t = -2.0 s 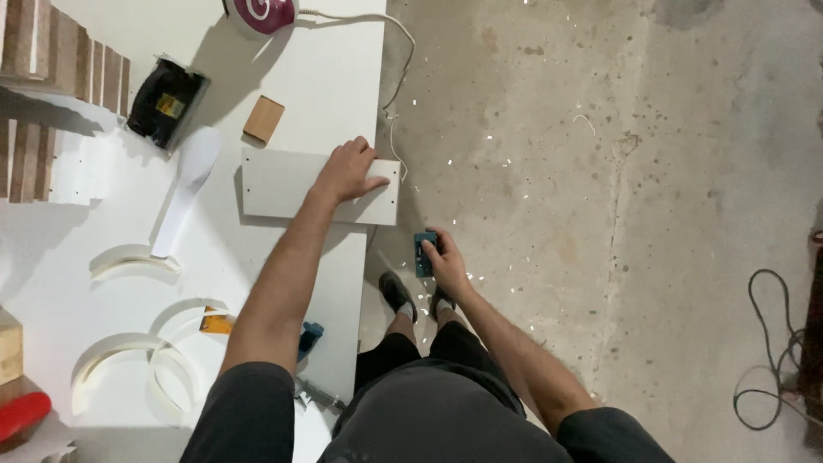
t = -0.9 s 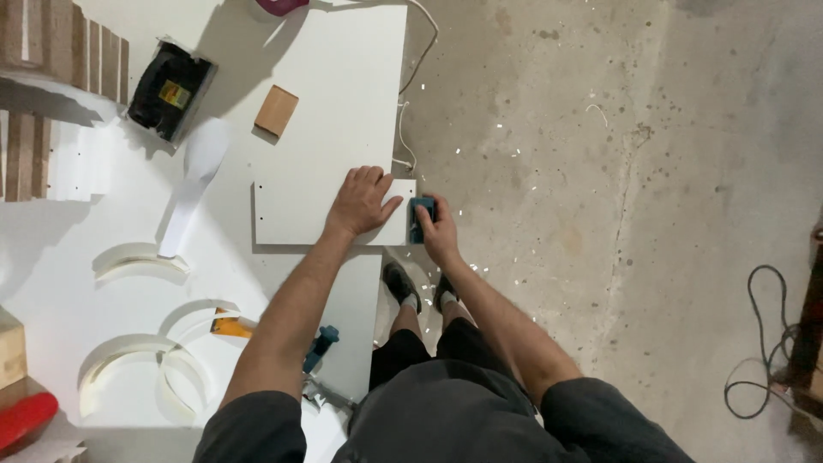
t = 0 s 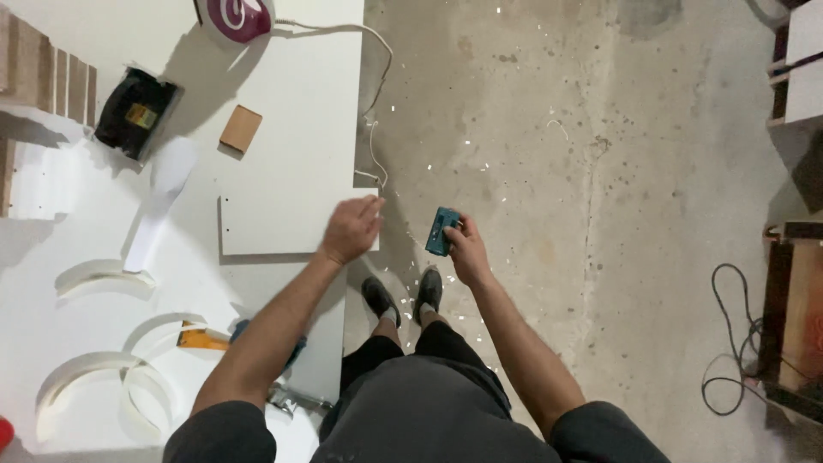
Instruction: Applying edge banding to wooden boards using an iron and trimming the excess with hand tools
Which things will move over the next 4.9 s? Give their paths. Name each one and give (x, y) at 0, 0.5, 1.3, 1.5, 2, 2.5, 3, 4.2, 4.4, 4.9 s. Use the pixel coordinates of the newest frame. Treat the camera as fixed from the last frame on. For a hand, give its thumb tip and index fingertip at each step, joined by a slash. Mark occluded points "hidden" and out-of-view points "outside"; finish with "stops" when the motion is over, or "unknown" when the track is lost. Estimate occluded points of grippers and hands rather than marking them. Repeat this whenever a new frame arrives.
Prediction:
teal rectangular edge trimmer: (442, 231) (283, 261) (198, 270) stops
teal end cutter with knob: (244, 333) (244, 333) (248, 361) (241, 342) (249, 315) stops
small wooden block: (240, 129) (240, 129) (240, 129) (240, 129) (243, 128) (206, 177) (281, 376) (300, 355) stops
black hand sander: (136, 113) (136, 113) (136, 113) (136, 113) (136, 113) (136, 113) (136, 113) (218, 108) (339, 219) (439, 219)
gray metal tool: (294, 399) (294, 399) (294, 399) (294, 399) (294, 399) (294, 399) (244, 408) (198, 397) stops
left hand: (387, 220)/(385, 205) (295, 273)/(282, 270) (216, 357)/(214, 368) (219, 348)/(216, 356) (217, 350)/(216, 358) (245, 384)/(234, 386) (237, 392)/(212, 396) (216, 111)/(221, 106) (343, 202)/(342, 191) (347, 197)/(334, 192)
right hand: (445, 231)/(451, 213) (414, 270)/(411, 261) (289, 333)/(274, 317) (277, 313)/(268, 296) (256, 152)/(232, 136) (204, 202)/(188, 182) (279, 396)/(267, 371) (348, 257)/(344, 243) (336, 224)/(342, 181) (442, 202)/(442, 204)

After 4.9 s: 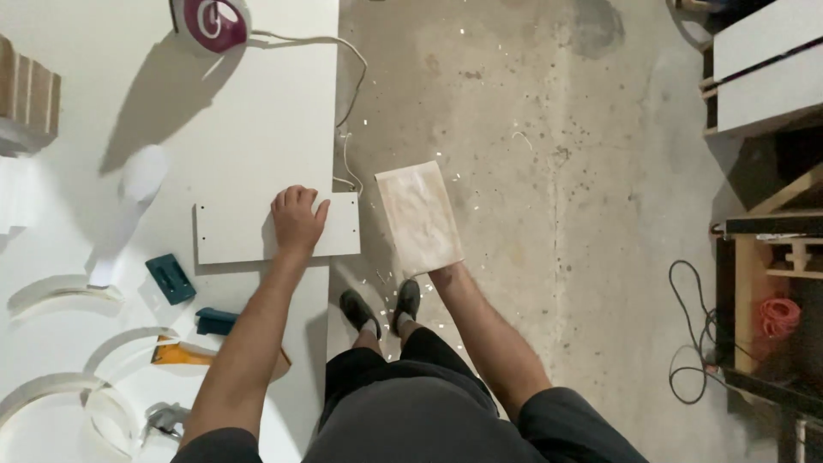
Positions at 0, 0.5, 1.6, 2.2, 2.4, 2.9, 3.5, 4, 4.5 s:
black hand sander: (419, 219) (401, 240) (363, 211) (366, 260) (360, 211) (359, 257) (346, 322) (310, 302) (314, 308)
orange scraper: (179, 354) (179, 354) (179, 354) (179, 354) (179, 354) (179, 354) (179, 354) (179, 354) (237, 330)
left hand: (327, 200)/(314, 196) (333, 204)/(313, 199) (320, 200)/(314, 204) (319, 198)/(313, 204) (319, 198)/(313, 204) (318, 197)/(312, 203) (319, 197)/(313, 201) (314, 211)/(309, 197) (285, 232)/(291, 199)
right hand: (421, 201)/(421, 203) (406, 229)/(408, 235) (363, 198)/(366, 206) (366, 236)/(372, 246) (361, 198)/(367, 210) (359, 232)/(368, 239) (340, 320)/(351, 320) (292, 313)/(309, 304) (235, 335)/(207, 328)

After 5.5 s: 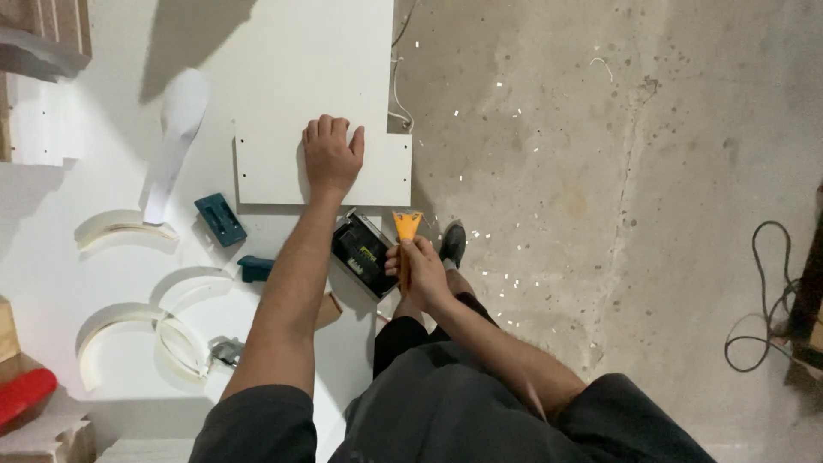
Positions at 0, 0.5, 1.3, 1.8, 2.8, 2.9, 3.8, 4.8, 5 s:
black hand sander: (365, 253) (365, 253) (365, 253) (365, 253) (365, 253) (365, 253) (365, 253) (356, 245) (384, 255)
orange scraper: (406, 234) (402, 225) (404, 206) (407, 188) (463, 165) (465, 191) (506, 219) (336, 317) (336, 317)
left hand: (361, 129)/(346, 131) (363, 128)/(348, 130) (362, 129)/(348, 132) (363, 129)/(348, 131) (362, 126)/(353, 126) (375, 131)/(371, 131) (510, 178)/(506, 184) (351, 128)/(334, 127) (351, 128)/(334, 127)
right hand: (404, 240)/(399, 237) (400, 231)/(395, 228) (404, 210)/(398, 209) (408, 191)/(403, 193) (464, 179)/(457, 172) (468, 203)/(461, 196) (512, 241)/(505, 228) (356, 268)/(354, 235) (394, 266)/(393, 238)

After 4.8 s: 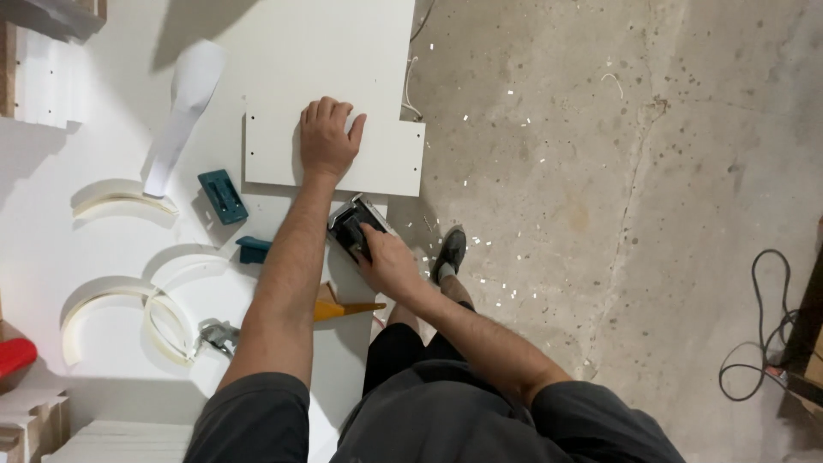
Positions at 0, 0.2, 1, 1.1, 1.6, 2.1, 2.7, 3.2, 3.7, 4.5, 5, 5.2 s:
black hand sander: (363, 233) (391, 245) (427, 181) (428, 198) (420, 156) (414, 126) (419, 233) (434, 189) (434, 179) (429, 143) (409, 234) (371, 245)
right hand: (359, 258)/(361, 224) (399, 259)/(399, 231) (429, 167)/(436, 161) (427, 187)/(433, 180) (418, 160)/(427, 156) (409, 135)/(420, 126) (418, 228)/(428, 217) (449, 173)/(445, 184) (446, 159)/(442, 175) (423, 134)/(428, 146) (398, 224)/(410, 222) (352, 252)/(364, 245)

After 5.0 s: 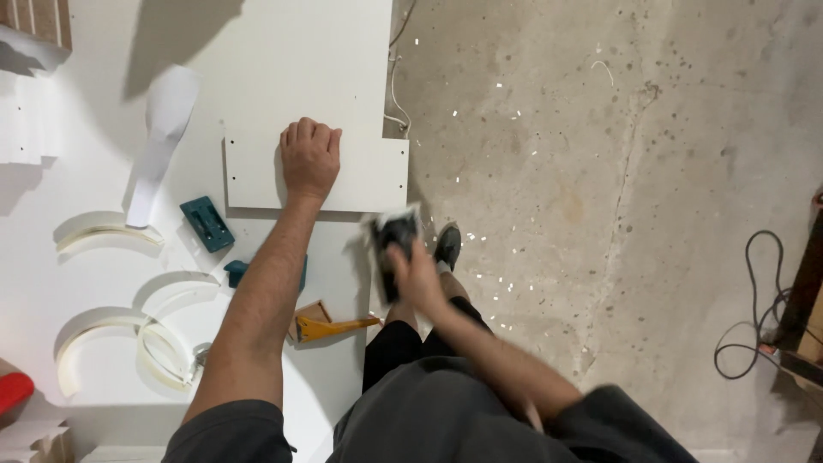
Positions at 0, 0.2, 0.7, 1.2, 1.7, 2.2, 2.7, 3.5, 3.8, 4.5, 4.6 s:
black hand sander: (396, 253) (359, 265) (353, 267) (353, 267) (353, 267) (353, 267) (353, 267) (403, 243) (412, 207) (402, 162) (406, 204)
right hand: (384, 244)/(397, 240) (340, 275)/(352, 265) (405, 224)/(382, 207) (420, 212)/(392, 201) (395, 203)/(399, 194) (398, 167)/(398, 169) (406, 142)/(401, 153) (402, 258)/(412, 235) (408, 207)/(414, 198) (396, 171)/(403, 161) (402, 200)/(410, 188)

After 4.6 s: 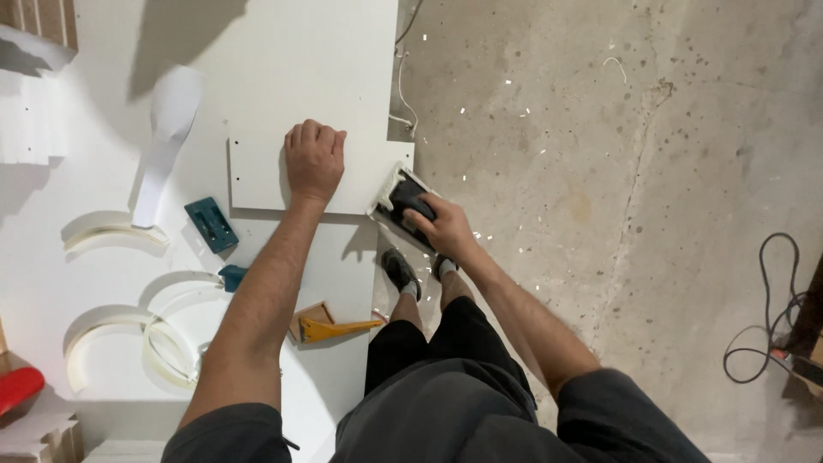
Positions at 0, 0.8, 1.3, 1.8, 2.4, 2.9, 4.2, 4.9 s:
black hand sander: (410, 210) (401, 190) (376, 269) (352, 265) stops
right hand: (406, 206)/(415, 193) (391, 200)/(403, 189) (352, 288)/(362, 268) (402, 203)/(413, 203) (411, 160)/(419, 172) (404, 217)/(412, 228) (381, 186)/(391, 169) (413, 179)/(407, 177)

